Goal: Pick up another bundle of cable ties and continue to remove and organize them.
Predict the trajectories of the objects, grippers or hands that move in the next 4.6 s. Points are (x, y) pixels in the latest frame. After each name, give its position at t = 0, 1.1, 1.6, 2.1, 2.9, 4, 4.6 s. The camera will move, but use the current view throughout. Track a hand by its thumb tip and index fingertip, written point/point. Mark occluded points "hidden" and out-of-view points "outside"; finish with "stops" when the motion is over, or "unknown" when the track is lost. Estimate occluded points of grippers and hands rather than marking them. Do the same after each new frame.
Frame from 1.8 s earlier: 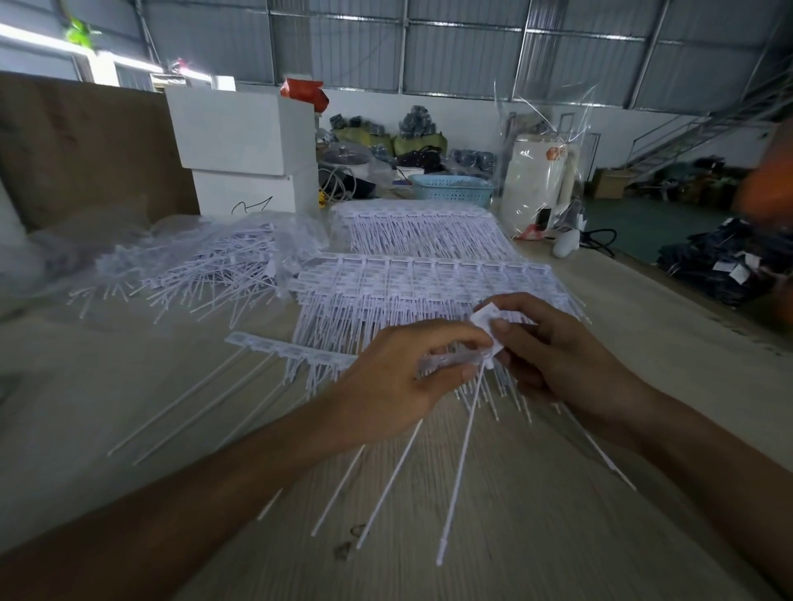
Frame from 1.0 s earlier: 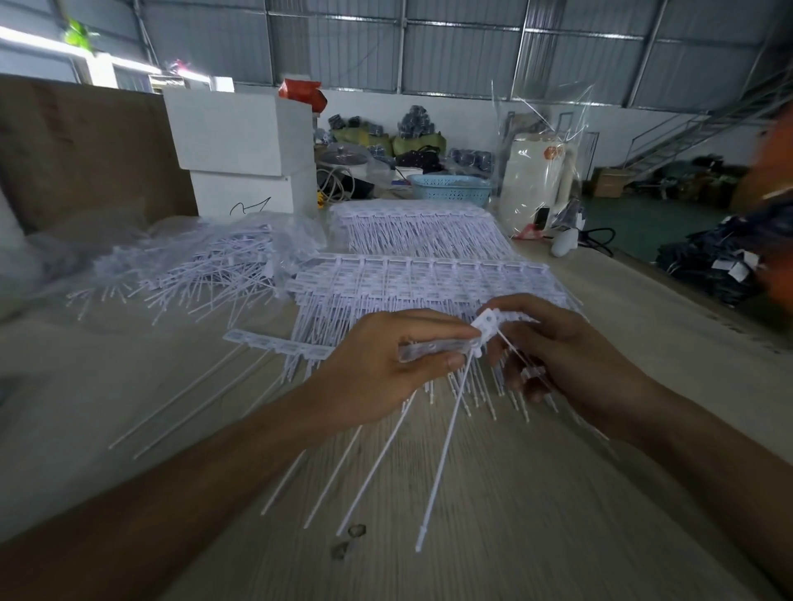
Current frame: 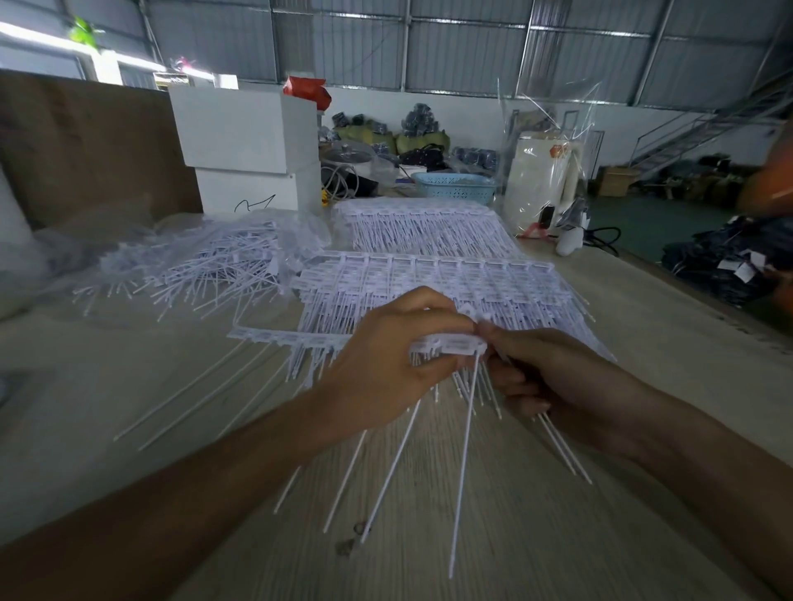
white cable tie strip: (365, 387) (368, 391) (368, 392) (368, 390) (395, 384) (390, 391) (356, 378)
bunch of loose white cable ties: (514, 378) (515, 364) (524, 358) (556, 328) (511, 353) (510, 354) (519, 356)
left hand: (464, 360)/(473, 327) (450, 330)/(449, 335) (456, 338)/(456, 337) (457, 343)/(456, 326) (442, 341)/(446, 316) (450, 358)/(450, 338) (445, 363)/(452, 345)
right hand: (477, 326)/(491, 363) (483, 313)/(492, 356) (489, 316)/(508, 355) (540, 290)/(531, 323) (484, 322)/(498, 350) (482, 323)/(507, 357) (480, 330)/(506, 366)

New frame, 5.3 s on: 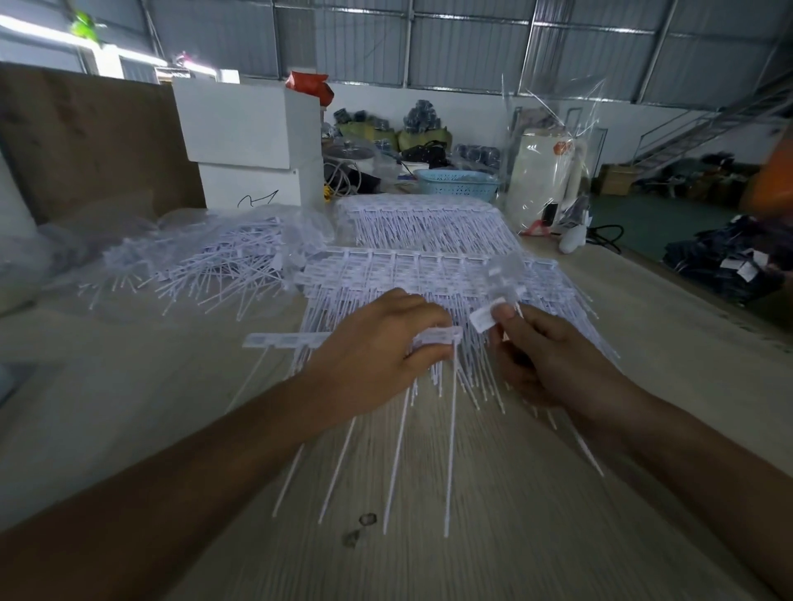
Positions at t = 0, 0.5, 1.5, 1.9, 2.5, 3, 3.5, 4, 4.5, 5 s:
white cable tie strip: (372, 382) (383, 388) (396, 389) (391, 384) (373, 390) (377, 388) (387, 392) (421, 387) stops
bunch of loose white cable ties: (527, 335) (522, 331) (511, 328) (512, 330) (518, 329) (516, 331) (498, 337) (518, 332) (513, 330) (522, 328)
left hand: (451, 347)/(449, 327) (460, 346)/(447, 335) (442, 331)/(450, 326) (447, 332)/(449, 333) (440, 324)/(451, 312) (437, 333)/(449, 314) (462, 341)/(460, 302) (448, 351)/(447, 323) (449, 339)/(450, 320) (451, 328)/(455, 331)
right hand: (497, 307)/(507, 349) (506, 294)/(525, 346) (483, 325)/(474, 355) (477, 330)/(475, 351) (489, 317)/(511, 347) (492, 319)/(498, 356) (464, 329)/(479, 364) (488, 323)/(490, 350) (481, 326)/(487, 363) (489, 321)/(499, 361)

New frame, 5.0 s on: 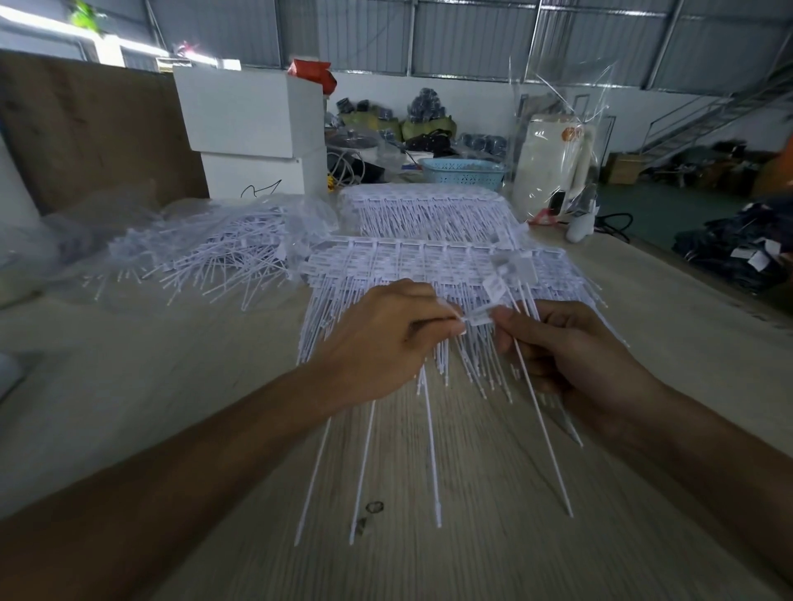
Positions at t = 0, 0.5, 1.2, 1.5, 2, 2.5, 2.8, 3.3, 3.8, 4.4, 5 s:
white cable tie strip: (421, 378) (391, 364) (381, 362) (380, 362) (373, 345) (440, 374) (434, 370) (402, 369) (414, 370) (396, 375) (400, 368)
bunch of loose white cable ties: (530, 316) (518, 314) (506, 325) (503, 329) (527, 298) (510, 315) (511, 315) (510, 315) (506, 313) (562, 290) (527, 299)
left hand: (457, 317)/(461, 320) (450, 310)/(460, 302) (441, 330)/(451, 308) (436, 334)/(443, 309) (419, 301)/(425, 279) (460, 331)/(472, 296) (451, 324)/(456, 306) (448, 326)/(450, 336) (446, 324)/(453, 303) (435, 326)/(456, 300) (442, 305)/(467, 270)
right hand: (496, 309)/(506, 349) (490, 312)/(484, 349) (484, 322)/(521, 358) (480, 328)/(513, 364) (509, 297)/(499, 332) (483, 312)/(480, 346) (486, 312)/(485, 345) (482, 317)/(488, 353) (485, 327)/(512, 357) (546, 288)/(544, 321) (505, 298)/(492, 335)

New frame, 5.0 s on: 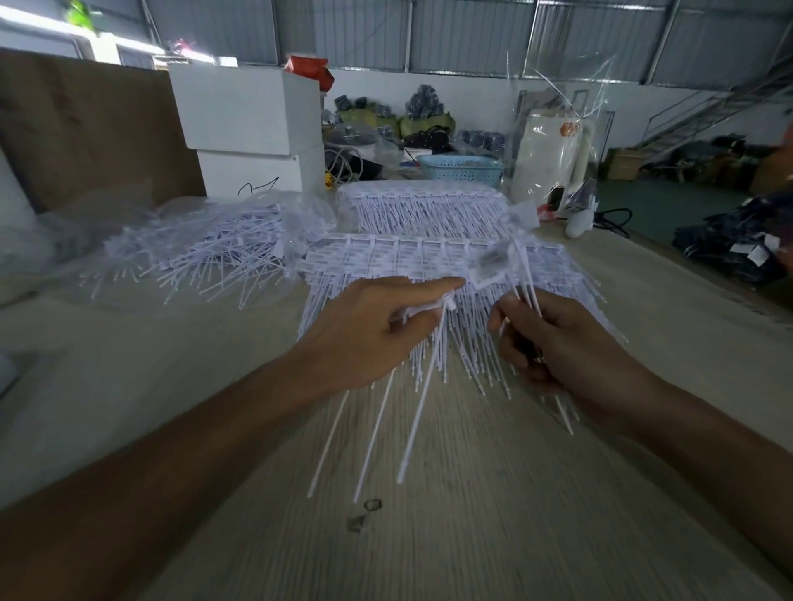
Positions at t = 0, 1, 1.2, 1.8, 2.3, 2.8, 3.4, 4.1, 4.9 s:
white cable tie strip: (399, 366) (457, 361) (459, 362) (420, 338) (402, 314) (422, 349) (444, 350) (467, 345) (436, 296)
bunch of loose white cable ties: (527, 295) (516, 299) (517, 301) (518, 307) (511, 308) (514, 307) (505, 310) (525, 299) (521, 299)
left hand: (440, 301)/(466, 266) (450, 322)/(448, 306) (451, 318)/(451, 308) (440, 316)/(448, 321) (419, 286)/(435, 282) (427, 304)/(440, 288) (452, 311)/(445, 276) (444, 312)/(448, 299) (427, 293)/(439, 310)
right hand: (504, 294)/(491, 331) (482, 305)/(486, 348) (488, 308)/(486, 349) (488, 308)/(483, 351) (482, 315)/(497, 350) (490, 311)/(499, 346) (482, 310)/(474, 346) (492, 311)/(508, 337) (488, 312)/(499, 339)

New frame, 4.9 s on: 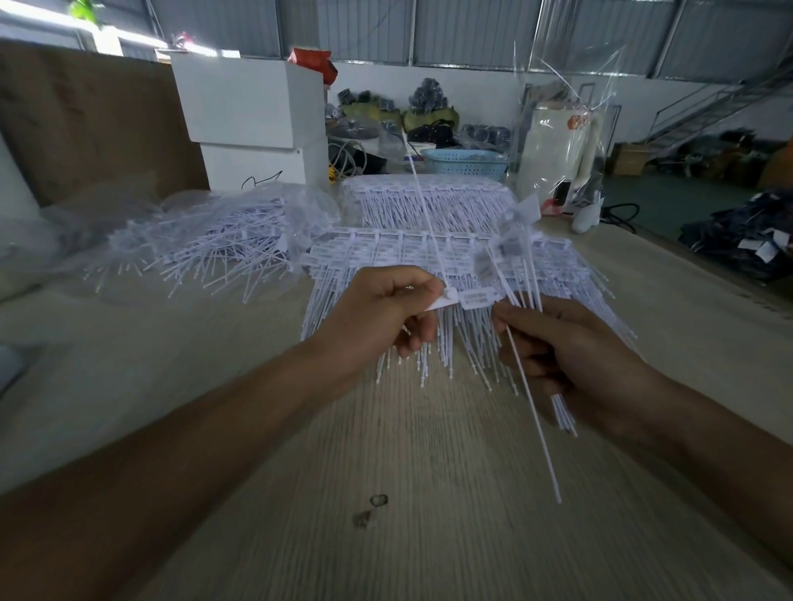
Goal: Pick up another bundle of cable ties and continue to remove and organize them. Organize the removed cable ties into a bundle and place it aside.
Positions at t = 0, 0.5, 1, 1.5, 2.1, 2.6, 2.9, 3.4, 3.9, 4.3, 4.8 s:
white cable tie strip: (444, 291) (438, 271) (431, 277) (412, 308) (480, 335) hidden hidden hidden hidden hidden hidden
bunch of loose white cable ties: (530, 295) (533, 295) (526, 296) (525, 301) (510, 303) (501, 293) (476, 296) (458, 308) (420, 287) (369, 280) (237, 263)
clear plastic bag of cable ties: (219, 235) (219, 235) (219, 235) (219, 235) (219, 235) (219, 235) (219, 235) (219, 235) (219, 235) (219, 235) (197, 229)
left hand: (433, 289)/(446, 306) (427, 292)/(436, 275) (416, 229)/(407, 284) (398, 234)/(406, 278) (461, 301)/(458, 300) (491, 312)/(468, 257) (467, 264)/(457, 209) (460, 253)/(446, 275) (403, 228)/(401, 244) (183, 206)/(168, 203) (157, 177)/(187, 209)
right hand: (496, 308)/(507, 335) (504, 300)/(512, 325) (501, 302)/(493, 326) (499, 305)/(491, 331) (489, 301)/(470, 324) (491, 300)/(489, 334) (472, 326)/(474, 344) (449, 335)/(458, 358) (468, 326)/(460, 359) (423, 317)/(429, 351) (249, 288)/(236, 305)

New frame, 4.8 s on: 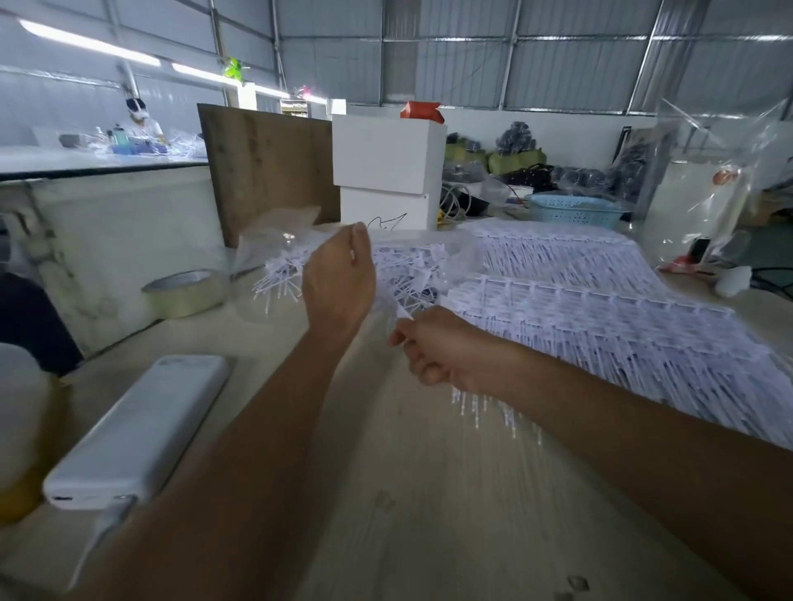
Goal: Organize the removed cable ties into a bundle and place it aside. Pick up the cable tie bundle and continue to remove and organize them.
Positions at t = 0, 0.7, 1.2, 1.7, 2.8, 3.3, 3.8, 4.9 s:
left hand: (352, 224)/(364, 251) (378, 237)/(375, 217) (395, 288)/(415, 254) (334, 264)/(323, 244) (360, 232)/(368, 229) (427, 266)/(432, 233) (491, 330)/(496, 326) (525, 279)/(522, 277)
right hand: (408, 327)/(398, 343) (378, 312)/(365, 297) (485, 339)/(447, 314) (403, 299)/(389, 303) unknown

